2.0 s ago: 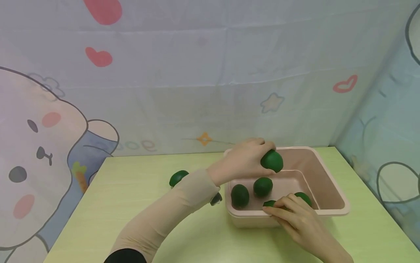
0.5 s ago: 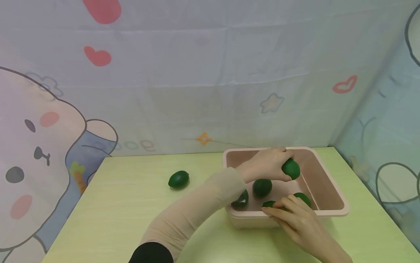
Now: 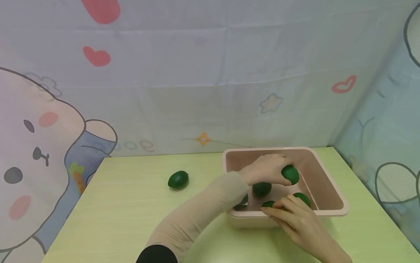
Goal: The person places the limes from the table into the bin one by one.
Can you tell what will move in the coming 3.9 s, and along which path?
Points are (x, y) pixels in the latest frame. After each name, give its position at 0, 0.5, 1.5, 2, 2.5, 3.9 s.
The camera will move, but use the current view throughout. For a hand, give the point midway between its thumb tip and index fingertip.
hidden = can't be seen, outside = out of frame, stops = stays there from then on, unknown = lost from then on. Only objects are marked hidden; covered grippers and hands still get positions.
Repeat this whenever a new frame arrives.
green lime: (290, 175) (288, 178) (270, 193) stops
left hand: (285, 173) (284, 175) (288, 164) (279, 163) (262, 162) (207, 163)

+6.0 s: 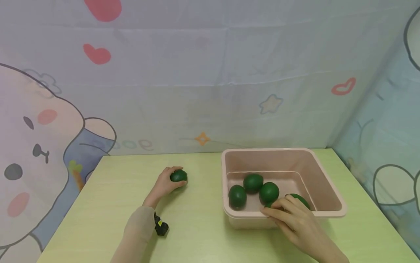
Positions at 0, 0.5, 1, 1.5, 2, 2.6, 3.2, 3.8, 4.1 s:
green lime: (178, 177) (178, 178) (178, 177) (181, 174) (184, 170) (190, 164) (199, 162) (209, 159) (216, 157)
left hand: (185, 172) (184, 172) (184, 172) (187, 169) (190, 165) (196, 159) (205, 157) (215, 155) (222, 154)

